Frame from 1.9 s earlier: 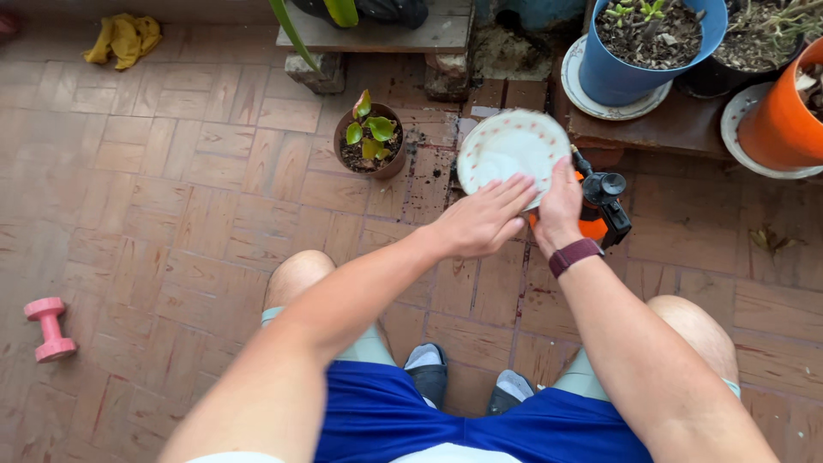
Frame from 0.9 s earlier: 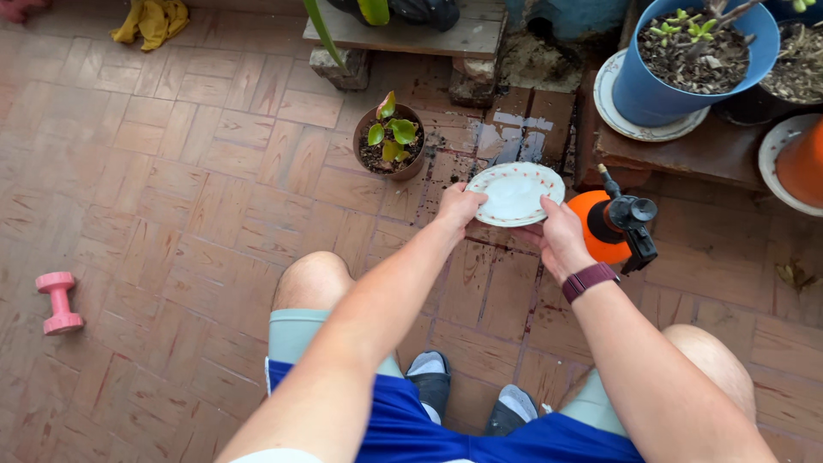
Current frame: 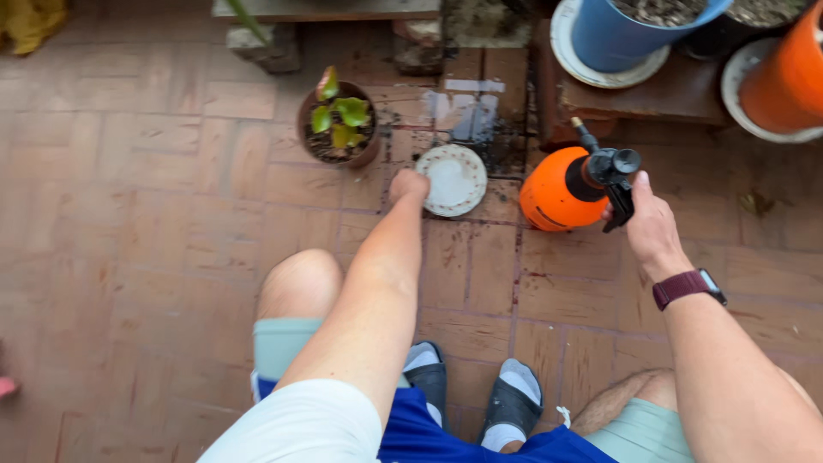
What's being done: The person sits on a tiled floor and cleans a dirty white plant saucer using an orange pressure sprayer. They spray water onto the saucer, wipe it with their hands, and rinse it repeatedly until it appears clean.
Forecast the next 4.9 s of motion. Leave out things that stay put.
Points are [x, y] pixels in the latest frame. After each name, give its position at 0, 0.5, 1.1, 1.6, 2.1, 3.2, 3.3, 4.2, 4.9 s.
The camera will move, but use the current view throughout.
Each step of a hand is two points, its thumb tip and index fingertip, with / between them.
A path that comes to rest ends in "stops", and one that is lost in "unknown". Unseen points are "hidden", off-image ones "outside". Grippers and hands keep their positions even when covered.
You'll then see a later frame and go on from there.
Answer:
orange pressure sprayer: [575, 188] [548, 235] [527, 239] [513, 236] [514, 243] [514, 206] [517, 201] [514, 209] [515, 202]
left hand: [421, 179]/[415, 181] [533, 111]/[540, 128] [502, 67]/[503, 93] [508, 66]/[515, 90] [465, 33]/[498, 41] [517, 100]/[518, 120] [519, 109]/[513, 134] [568, 139]/[556, 131] [616, 99]/[579, 103]
right hand: [638, 173]/[598, 211] [579, 216]/[565, 224] [551, 223]/[532, 237] [534, 225]/[517, 240] [535, 233]/[518, 250] [536, 181]/[519, 194] [534, 167]/[517, 175] [527, 189]/[534, 205] [509, 204]/[540, 219]

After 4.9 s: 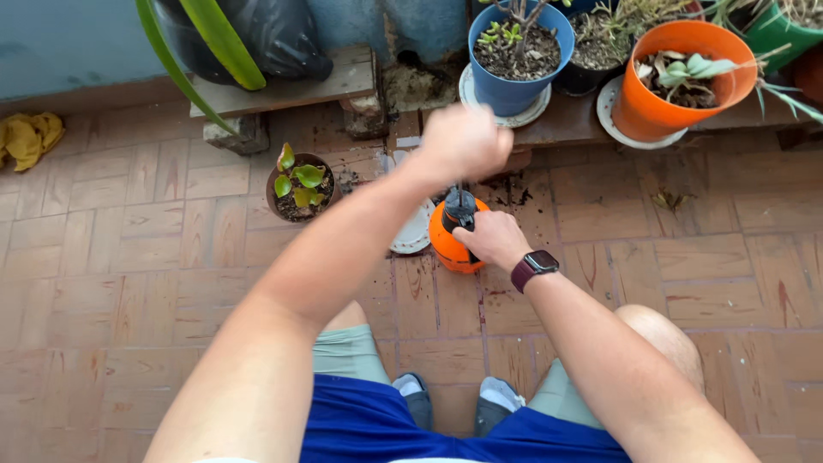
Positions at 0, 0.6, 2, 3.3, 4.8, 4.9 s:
orange pressure sprayer: [459, 230] [462, 227] [460, 228] [447, 232] [371, 301] [370, 305]
left hand: [501, 138]/[481, 144] [498, 137]/[479, 143] [502, 141]/[482, 154] [456, 222]/[478, 245] [379, 300]/[390, 315] [377, 299]/[389, 314]
right hand: [451, 232]/[481, 241] [451, 236]/[480, 246] [452, 234]/[482, 246] [480, 138]/[467, 149] [450, 144]/[439, 158] [450, 146]/[440, 159]

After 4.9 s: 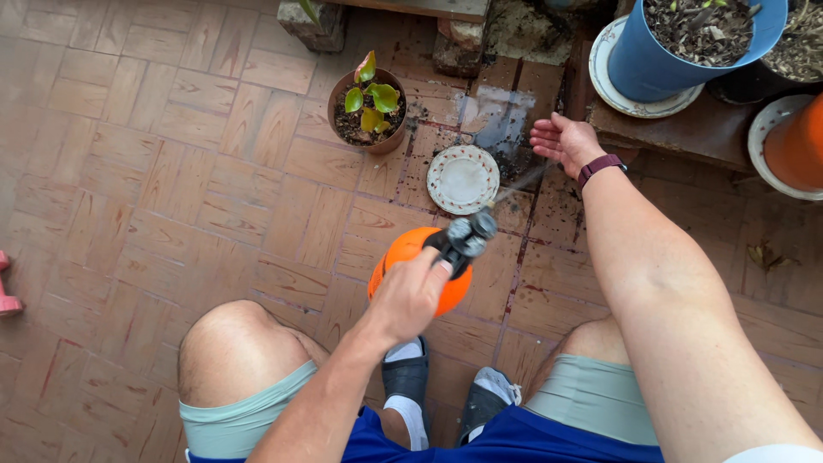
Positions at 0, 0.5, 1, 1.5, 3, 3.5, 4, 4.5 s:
white saucer with floral rim: [463, 179] [463, 179] [456, 178] [491, 164] [511, 131] [507, 148] [518, 128] [514, 140]
orange pressure sprayer: [430, 265] [415, 269] [377, 282] [410, 275] [412, 250] [415, 245] [414, 260] [424, 250]
left hand: [440, 262]/[446, 282] [428, 266]/[429, 282] [390, 272]/[395, 285] [427, 264]/[437, 271] [425, 233]/[430, 240] [429, 232]/[434, 235] [428, 236]/[431, 240] [433, 229]/[436, 234]
right hand: [555, 111]/[536, 123] [521, 139]/[519, 151] [477, 183]/[487, 183] [515, 152]/[518, 155] [544, 129]/[539, 131] [545, 127]/[536, 138] [555, 114]/[546, 118] [554, 118]/[540, 130]

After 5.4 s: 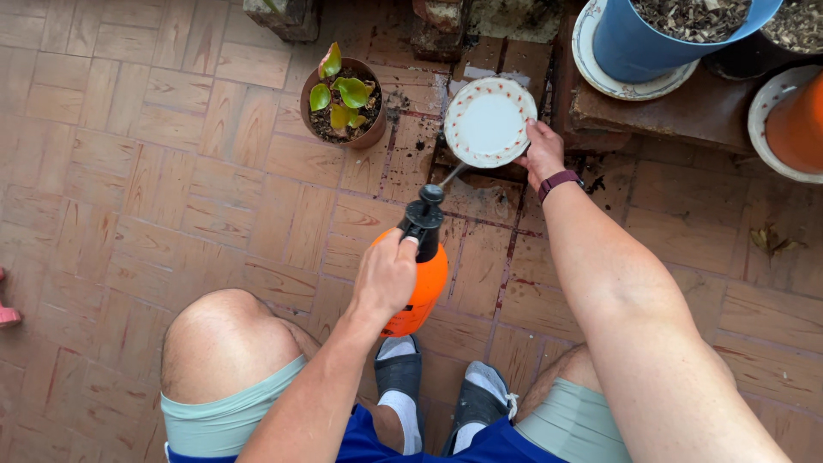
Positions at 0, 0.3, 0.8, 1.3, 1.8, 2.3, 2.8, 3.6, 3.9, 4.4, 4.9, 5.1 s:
white saucer with floral rim: [491, 123] [499, 122] [506, 118] [499, 128] [503, 123] [497, 128] [508, 126] [506, 138] [514, 135] [503, 150] [502, 159] [502, 157]
orange pressure sprayer: [409, 268] [397, 269] [391, 273] [403, 268] [392, 260] [404, 256] [384, 255] [406, 259] [395, 262] [404, 256] [401, 251] [403, 249]
left hand: [409, 243]/[417, 253] [411, 252]/[415, 257] [412, 253]/[416, 257] [416, 245]/[420, 251] [414, 242]/[418, 241] [420, 235]/[424, 235] [406, 234]/[410, 237] [427, 244]/[431, 244] [417, 242]/[420, 244] [419, 238]/[424, 237] [414, 231]/[419, 227] [413, 228]/[417, 226]
right hand: [528, 119]/[522, 120] [529, 120]/[527, 114] [535, 120]/[535, 111] [534, 121]/[531, 118] [538, 117]/[537, 110] [538, 115]/[538, 110] [546, 115]/[546, 109] [548, 127]/[546, 124] [548, 124]/[549, 121] [534, 131]/[537, 128] stops

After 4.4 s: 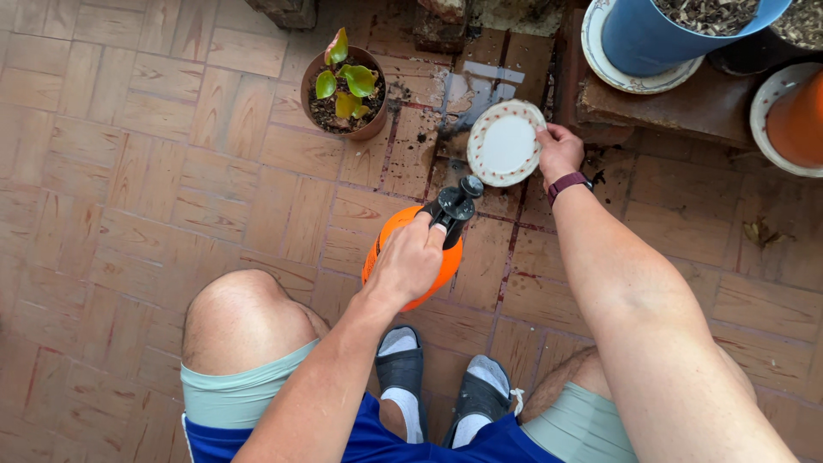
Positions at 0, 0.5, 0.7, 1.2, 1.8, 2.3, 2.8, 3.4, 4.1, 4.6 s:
white saucer with floral rim: [507, 144] [508, 153] [508, 151] [502, 130] [485, 124] [480, 135] [482, 138] [488, 158] [494, 129] [506, 119]
orange pressure sprayer: [418, 250] [414, 244] [416, 242] [412, 255] [419, 259] [409, 259] [393, 276] [414, 255] [399, 255] [415, 224]
left hand: [435, 232]/[436, 230] [430, 224]/[431, 220] [429, 221]/[430, 219] [430, 235]/[431, 236] [428, 246]/[432, 242] [423, 250]/[426, 248] [409, 253]/[410, 252] [418, 235]/[422, 235] [400, 232]/[408, 238] [408, 206]/[410, 227]
right hand: [538, 125]/[541, 122] [537, 133]/[540, 129] [535, 129]/[537, 127] [535, 121]/[536, 118] [517, 126]/[518, 122] [509, 133]/[512, 132] [517, 130]/[515, 125] [522, 133]/[518, 132] [526, 132]/[530, 116] [533, 118]/[536, 105]

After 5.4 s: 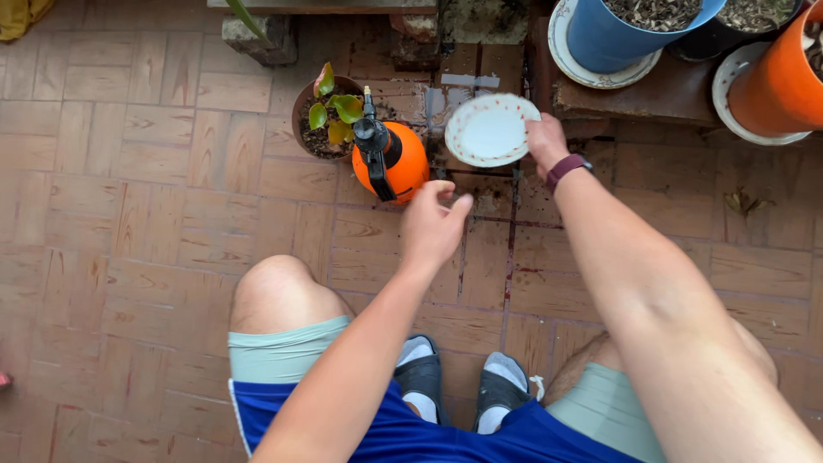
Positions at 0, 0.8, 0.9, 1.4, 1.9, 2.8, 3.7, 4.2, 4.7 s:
white saucer with floral rim: [492, 130] [589, 197] [601, 201] [631, 224] [632, 252] stops
orange pressure sprayer: [386, 158] [386, 158] [386, 158] [386, 158] [386, 158] [438, 201] [527, 266] [521, 268] [523, 276]
left hand: [453, 191]/[437, 174] [524, 207]/[524, 218] [536, 211]/[534, 219] [569, 233]/[557, 233] [594, 163]/[575, 167] [443, 116]/[428, 130] [503, 78]/[515, 97] [502, 69]/[508, 72] [524, 70]/[525, 93]
right hand: [524, 122]/[523, 118] [601, 197]/[605, 198] [612, 208]/[617, 206] [634, 238]/[644, 234] [613, 163]/[620, 191] [425, 187]/[432, 209] [542, 247]/[524, 268] [541, 257]/[521, 274] [541, 260]/[523, 273]

